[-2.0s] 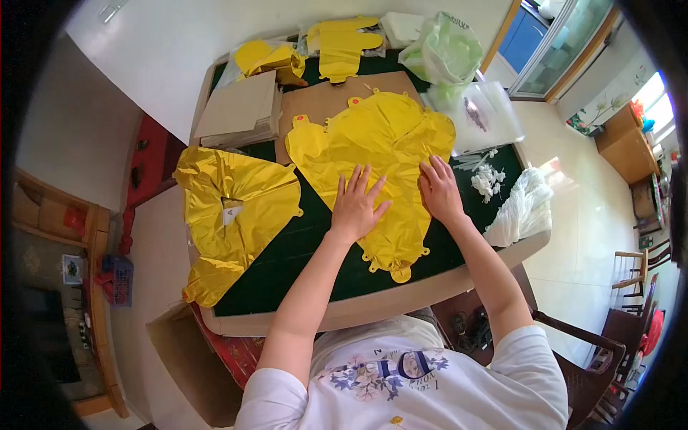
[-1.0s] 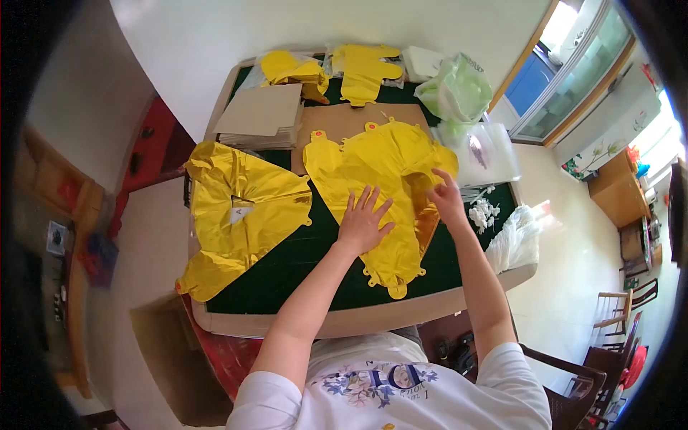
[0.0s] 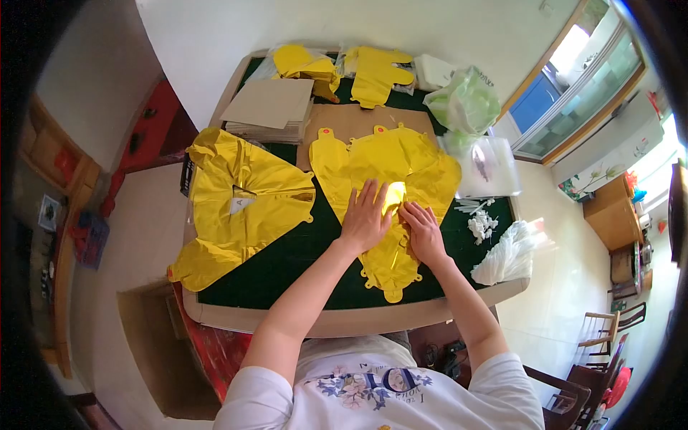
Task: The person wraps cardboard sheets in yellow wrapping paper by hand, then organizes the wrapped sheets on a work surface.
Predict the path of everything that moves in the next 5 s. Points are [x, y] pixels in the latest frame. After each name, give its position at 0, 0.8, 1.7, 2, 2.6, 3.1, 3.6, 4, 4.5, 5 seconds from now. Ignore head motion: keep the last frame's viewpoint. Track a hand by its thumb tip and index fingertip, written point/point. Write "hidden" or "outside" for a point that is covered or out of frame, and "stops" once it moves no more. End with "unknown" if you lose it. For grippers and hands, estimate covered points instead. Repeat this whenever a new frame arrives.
left hand: [392, 213]/[387, 189] [397, 221]/[399, 199] stops
right hand: [411, 225]/[402, 209] [410, 202]/[403, 188] [428, 152]/[438, 150] [430, 146]/[437, 145] [409, 171]/[400, 160] [403, 179]/[393, 165] [420, 144]/[432, 143] [419, 148]/[413, 142] [402, 168]/[395, 154] [401, 172]/[394, 156]

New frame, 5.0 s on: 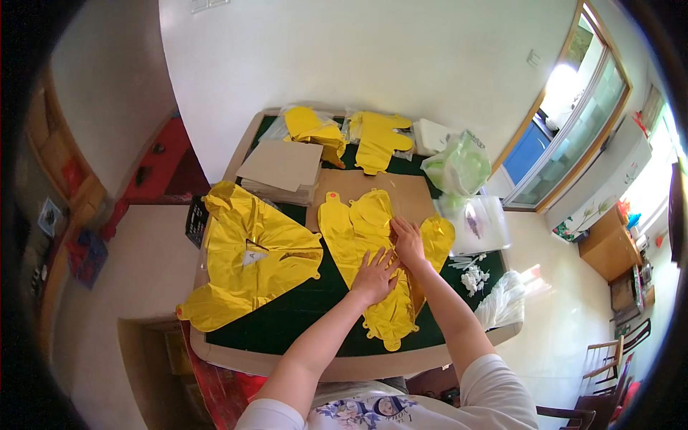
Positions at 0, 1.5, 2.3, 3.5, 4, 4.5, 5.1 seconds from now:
yellow foil balloon wrapping sheet: [381, 249] [388, 251] [388, 253] [390, 255] [397, 258] [395, 262] [381, 257]
left hand: [397, 278]/[399, 258] [396, 250]/[393, 229] [393, 249]/[391, 229] [397, 257]/[398, 241] stops
right hand: [400, 234]/[393, 220] [402, 239]/[398, 227] [393, 215]/[388, 201] [407, 262]/[403, 247] [428, 295]/[423, 288] [432, 259]/[437, 257] [419, 258]/[414, 242]

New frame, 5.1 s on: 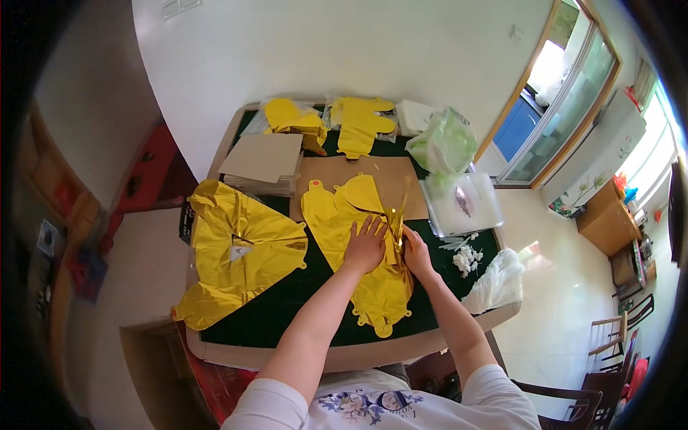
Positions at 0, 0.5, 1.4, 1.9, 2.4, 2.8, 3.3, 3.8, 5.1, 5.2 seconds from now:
yellow foil balloon wrapping sheet: [368, 242] [366, 239] [362, 240] [366, 256] [360, 241] stops
left hand: [383, 241]/[384, 225] [388, 242]/[383, 225] [384, 240]/[378, 220] [381, 227]/[387, 211] [387, 264]/[385, 247] [386, 265]/[385, 248] [388, 265]/[385, 248] [386, 265]/[384, 247] [378, 265]/[376, 247] [379, 266]/[376, 248]
right hand: [407, 241]/[401, 224] [401, 243]/[393, 230] [392, 243]/[388, 229] [392, 243]/[389, 230] [393, 240]/[390, 226] [390, 234]/[389, 220] [397, 263]/[396, 244] unknown

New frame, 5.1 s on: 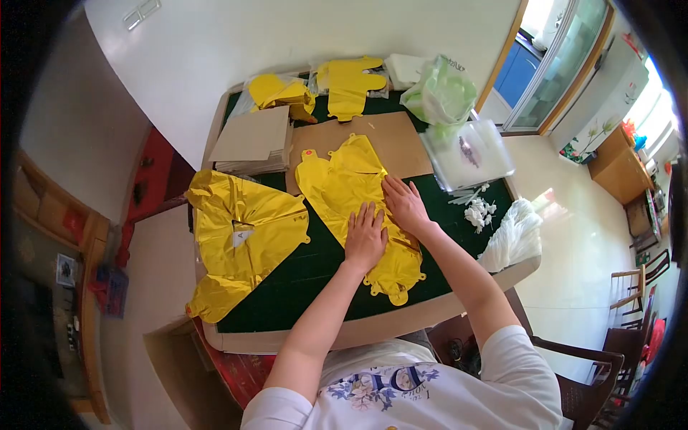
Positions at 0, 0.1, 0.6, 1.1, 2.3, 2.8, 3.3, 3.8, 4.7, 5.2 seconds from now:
yellow foil balloon wrapping sheet: [360, 204] [360, 204] [363, 215] [363, 214] [367, 219] [365, 217] [363, 216] [355, 218] [356, 215] [368, 217]
left hand: [385, 229]/[380, 210] [385, 229]/[381, 211] [332, 189]/[311, 179] [344, 187]/[319, 179] [366, 200]/[360, 185] [367, 201]/[352, 176] [344, 200]/[327, 178] [305, 185]/[297, 186] [304, 185]/[288, 175] [323, 169]/[306, 155]

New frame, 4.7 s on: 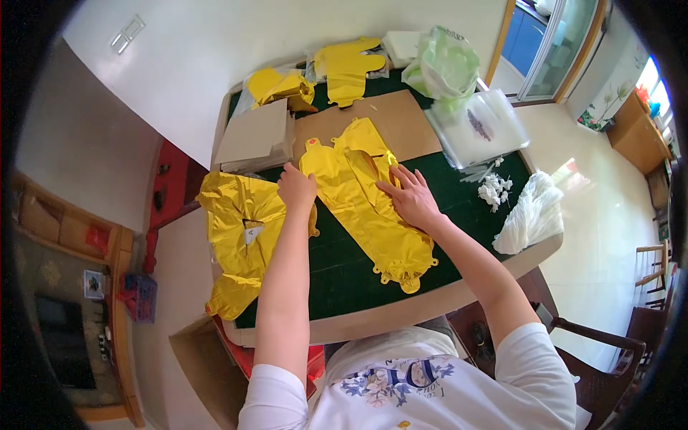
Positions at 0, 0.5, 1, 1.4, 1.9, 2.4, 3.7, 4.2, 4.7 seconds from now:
yellow foil balloon wrapping sheet: [363, 202] [376, 203] [381, 205] [381, 205] [381, 204] [376, 202] [382, 208] [376, 203] [377, 200]
left hand: [309, 176]/[291, 168] [326, 158]/[307, 146] [341, 195]/[340, 178] [369, 196]/[361, 175] unknown
right hand: [396, 198]/[380, 183] [396, 197]/[380, 183] [396, 198]/[381, 183] [396, 197]/[381, 183] [381, 179]/[374, 164] [375, 181]/[367, 166] stops

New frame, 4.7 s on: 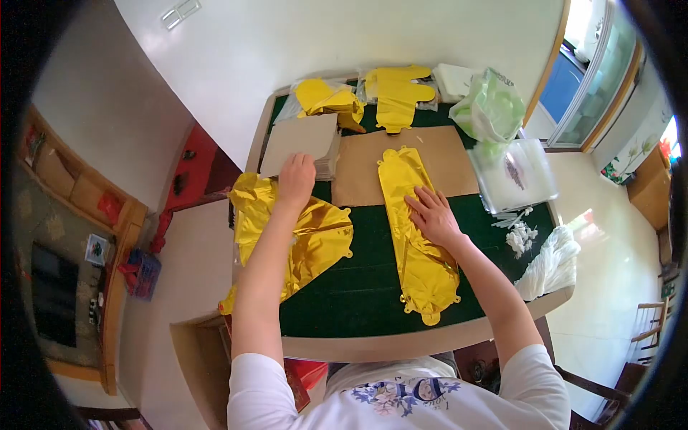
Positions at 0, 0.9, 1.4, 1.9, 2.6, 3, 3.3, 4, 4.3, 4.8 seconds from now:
yellow foil balloon wrapping sheet: [415, 232] [384, 236] stops
thin bunch of cardboard sheets: [301, 144] [394, 200] [448, 202] [398, 271] [407, 325] [407, 326] [410, 325] [413, 319] [420, 310] [415, 316]
cardboard sheet: hidden [382, 267] [293, 151] stops
left hand: [309, 163]/[310, 159] [330, 250]/[312, 235] [280, 188]/[284, 187] [335, 222]/[330, 207] [369, 327]/[369, 316] [366, 331]/[372, 322] [354, 327]/[367, 321] [360, 320]/[367, 317] stops
right hand: [414, 216]/[409, 198] [429, 217]/[419, 223] [477, 213]/[468, 206] [436, 251]/[429, 250] [428, 329]/[423, 321] [429, 328]/[425, 318] [435, 323]/[431, 313] [437, 313]/[435, 302] stops

